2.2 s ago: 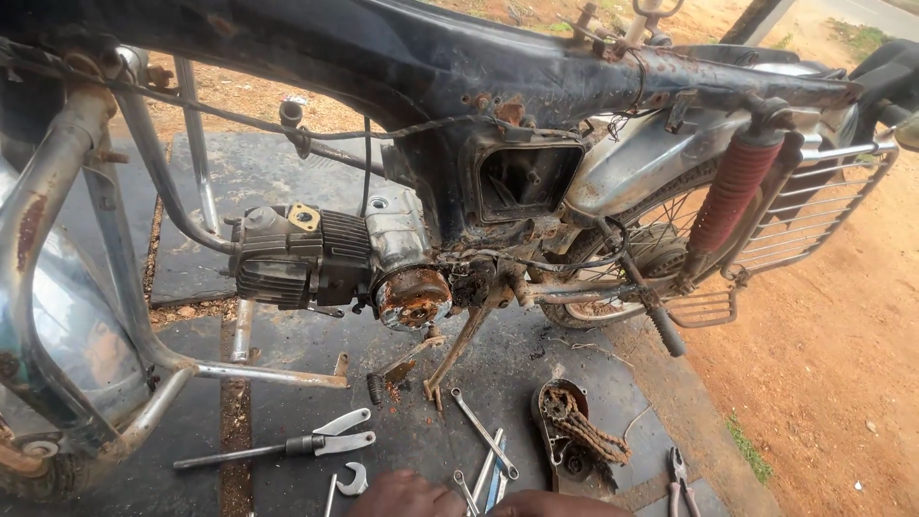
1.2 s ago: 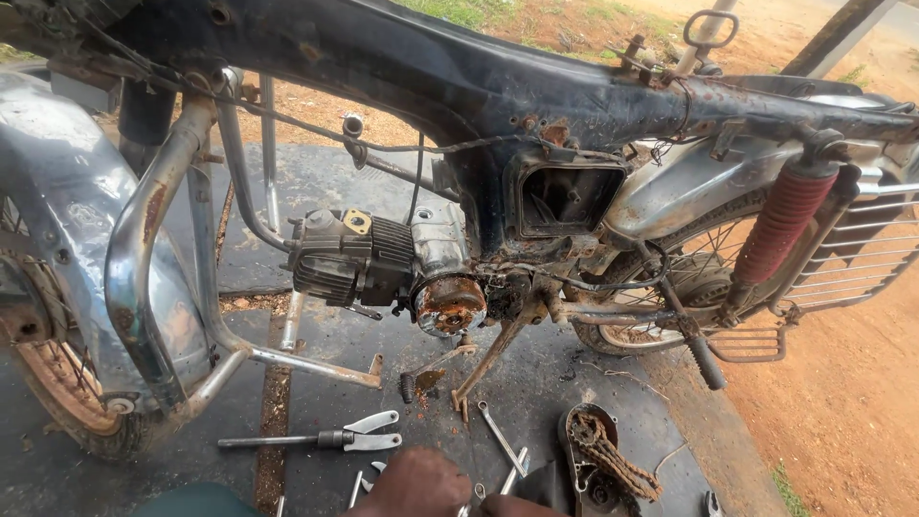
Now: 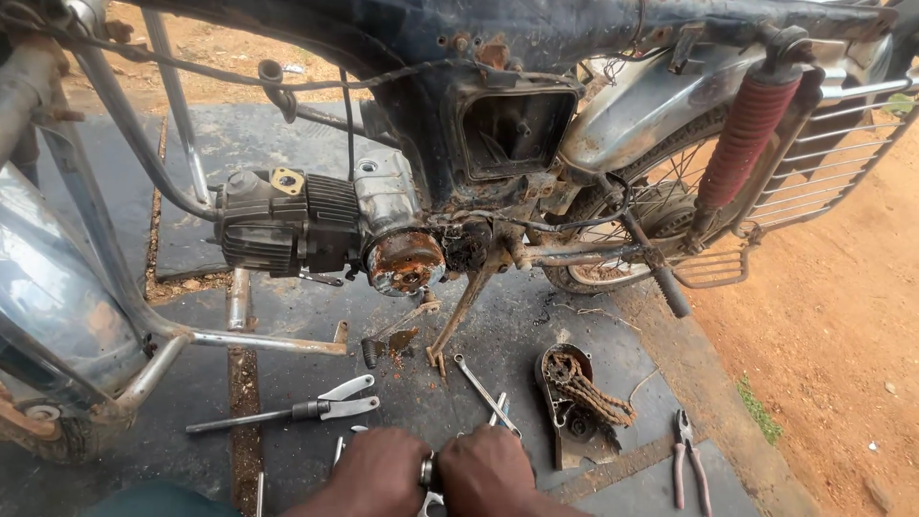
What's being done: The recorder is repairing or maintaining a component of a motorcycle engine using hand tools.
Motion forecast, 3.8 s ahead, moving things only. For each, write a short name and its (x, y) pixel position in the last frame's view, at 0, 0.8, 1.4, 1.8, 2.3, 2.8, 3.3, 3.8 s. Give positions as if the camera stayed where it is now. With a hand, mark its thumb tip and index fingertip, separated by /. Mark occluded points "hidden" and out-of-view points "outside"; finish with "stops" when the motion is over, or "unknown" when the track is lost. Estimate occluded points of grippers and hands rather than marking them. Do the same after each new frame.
L-shaped socket wrench: (427, 471) (414, 422) (408, 465) (399, 471) (394, 420) (401, 417) (410, 422) (412, 414)
threaded metal flywheel puller: hidden (440, 426) (447, 429) (441, 444) (440, 412) (456, 412) stops
left hand: (412, 481)/(415, 476) (407, 408)/(408, 410) (416, 386)/(420, 403) (414, 399)/(415, 419) (396, 382)/(397, 406) (400, 380)/(397, 408) (404, 383)/(401, 410) (406, 387)/(404, 413)
right hand: (458, 492)/(472, 487) (447, 395)/(427, 436) (446, 431)/(437, 403) (423, 485)/(441, 394) (452, 450)/(457, 427) (463, 448)/(468, 447) (472, 414)/(469, 382) (463, 413)/(448, 391)

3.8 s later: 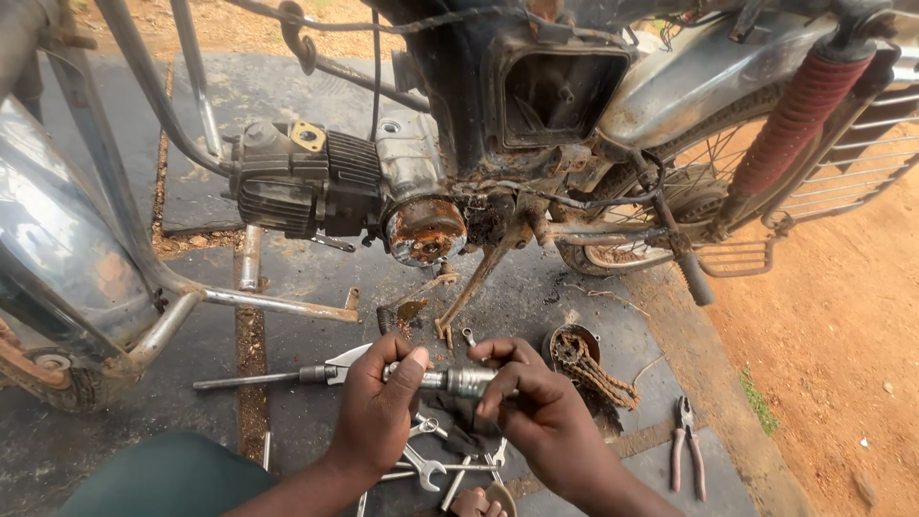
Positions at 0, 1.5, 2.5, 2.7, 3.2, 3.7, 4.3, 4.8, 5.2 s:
L-shaped socket wrench: (425, 383) (430, 392) (366, 310) (375, 316) (395, 338) (400, 335) (404, 322) (403, 309) (405, 310)
threaded metal flywheel puller: (477, 382) (519, 387) (442, 261) (445, 259) (444, 257) (437, 256) stops
left hand: (420, 355)/(416, 382) (453, 380)/(477, 361) (380, 273)/(398, 279) (389, 285)/(406, 285) (418, 300)/(417, 294) (433, 293)/(422, 280) (433, 288)/(422, 265) stops
right hand: (479, 386)/(463, 362) (528, 366)/(495, 352) (432, 266)/(452, 253) (433, 262)/(453, 251) (430, 260)/(453, 254) (443, 254)/(436, 265) (427, 262)/(438, 286) (428, 258)/(424, 272) (427, 258)/(434, 285)

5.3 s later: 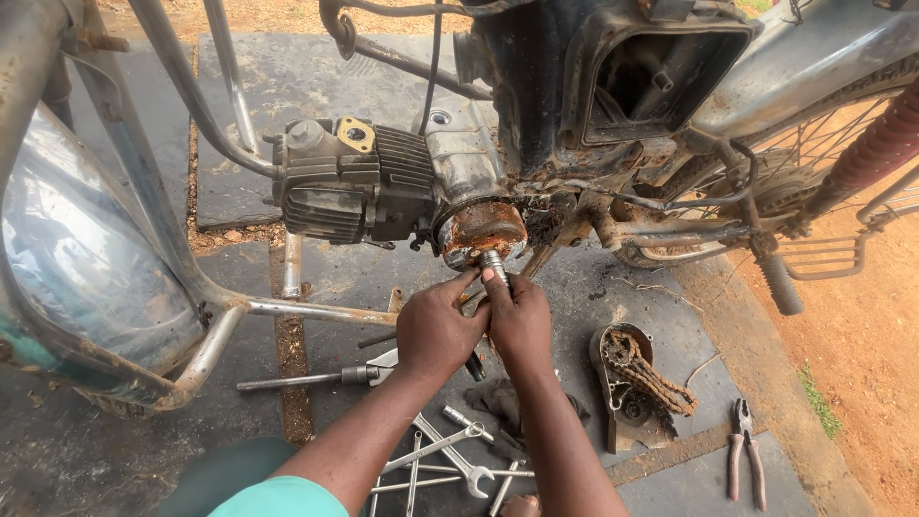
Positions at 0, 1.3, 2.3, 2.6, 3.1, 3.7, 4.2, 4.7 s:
L-shaped socket wrench: (462, 330) (466, 335) (462, 345) (460, 341) (451, 333) (451, 332) (455, 357) (453, 369)
left hand: (497, 304)/(476, 269) (497, 304)/(475, 270) (487, 293)/(478, 277) (475, 288)/(476, 281) (476, 277)/(478, 283) (475, 279)/(481, 276) (476, 298)/(474, 271) (486, 312)/(478, 287)
right hand: (487, 270)/(488, 299) (493, 265)/(483, 290) (486, 281)/(505, 277) (484, 284)/(502, 270) (482, 286)/(493, 268) (506, 272)/(502, 281) (494, 269)/(483, 291) (482, 275)/(493, 302)

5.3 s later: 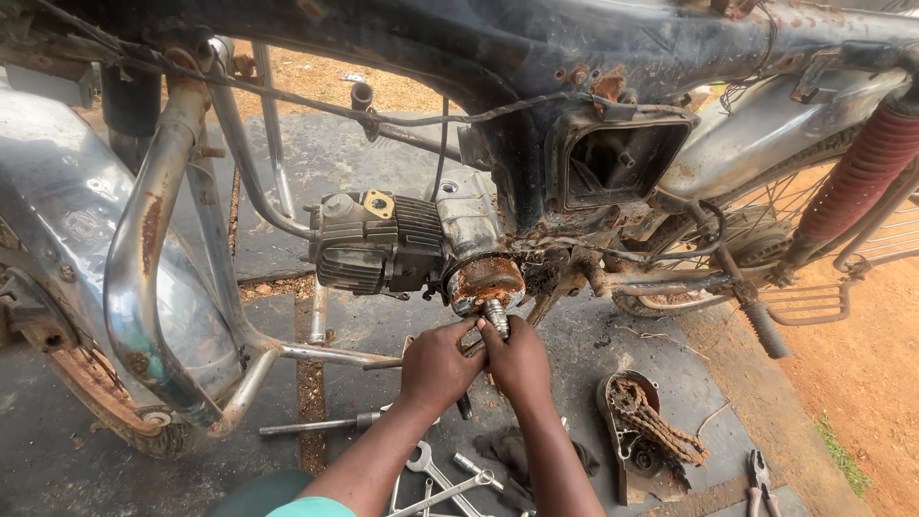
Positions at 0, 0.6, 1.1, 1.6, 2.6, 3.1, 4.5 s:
left hand: (493, 347)/(479, 318) (491, 344)/(479, 322) (486, 340)/(476, 336) (489, 341)/(477, 315) (493, 341)/(477, 315) (496, 337)/(476, 312) (500, 337)/(481, 319)
right hand: (481, 320)/(498, 336) (482, 315)/(486, 340) (477, 318)/(501, 331) (484, 313)/(487, 322) (497, 306)/(483, 332) (487, 309)/(494, 331) (487, 315)/(494, 333)

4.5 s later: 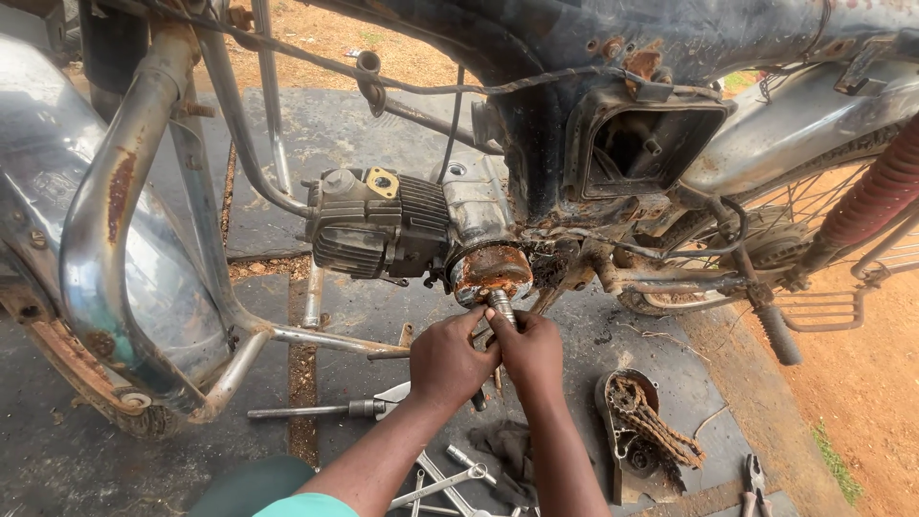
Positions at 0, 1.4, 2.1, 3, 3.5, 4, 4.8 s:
L-shaped socket wrench: (475, 359) (475, 359) (473, 419) hidden hidden hidden (387, 406)
threaded metal flywheel puller: (503, 307) (498, 303) (486, 350) hidden hidden hidden (427, 438)
dark rag: (510, 452) (510, 452) (510, 452) (510, 452) (510, 452) (517, 450) outside
left hand: (503, 335)/(484, 315) (506, 338)/(483, 303) (506, 364)/(492, 371) unknown
right hand: (490, 310)/(496, 330) (498, 305)/(498, 324) (501, 357)/(486, 357) (517, 414)/(526, 412) (509, 398)/(516, 401) (535, 388)/(541, 394) (561, 439)/(563, 443)

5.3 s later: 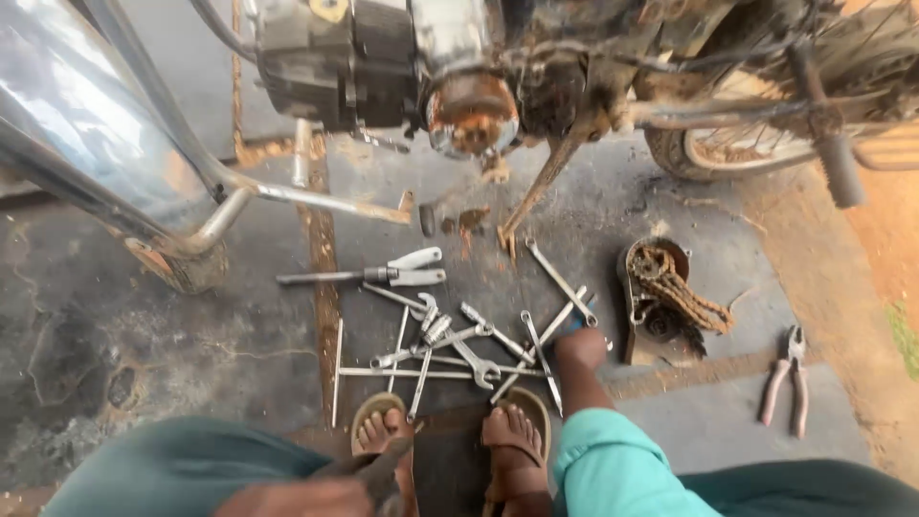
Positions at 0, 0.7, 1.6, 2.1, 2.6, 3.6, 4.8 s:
dark rag: (344, 390) (337, 361) hidden hidden hidden hidden hidden
blue hacksaw blade piece: (569, 327) (530, 216) (475, 146) (463, 157) (456, 138) (456, 141) (449, 132)
right hand: (566, 324)/(574, 323) (527, 243)/(522, 232) (490, 162)/(480, 147) (474, 168)/(473, 169) (463, 163)/(459, 143) (461, 151)/(455, 157) (458, 144)/(465, 135)

